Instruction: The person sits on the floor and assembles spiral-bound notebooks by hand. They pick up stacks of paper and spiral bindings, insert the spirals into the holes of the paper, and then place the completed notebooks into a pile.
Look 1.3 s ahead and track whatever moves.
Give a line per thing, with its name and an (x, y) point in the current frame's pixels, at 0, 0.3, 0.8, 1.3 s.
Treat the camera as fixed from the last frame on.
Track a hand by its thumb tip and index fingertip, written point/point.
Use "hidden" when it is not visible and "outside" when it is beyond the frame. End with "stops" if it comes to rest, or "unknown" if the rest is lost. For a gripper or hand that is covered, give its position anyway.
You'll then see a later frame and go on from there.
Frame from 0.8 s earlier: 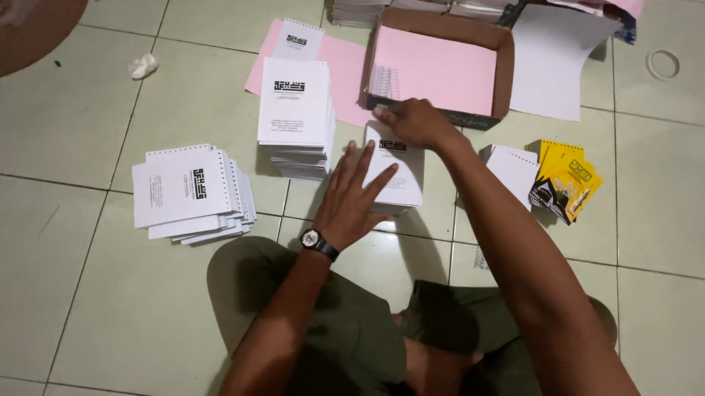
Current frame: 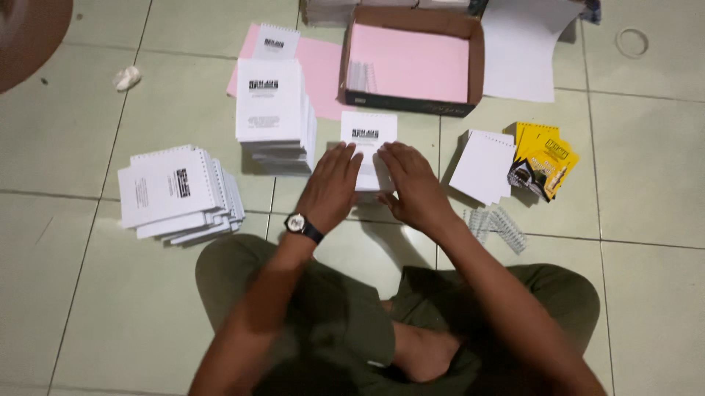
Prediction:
left hand: (354, 191)/(362, 156) (353, 187)/(363, 147) (358, 175)/(351, 157) (358, 173)/(359, 153)
right hand: (379, 195)/(380, 153) (379, 190)/(371, 158) (387, 177)/(379, 150) (387, 172)/(378, 150)

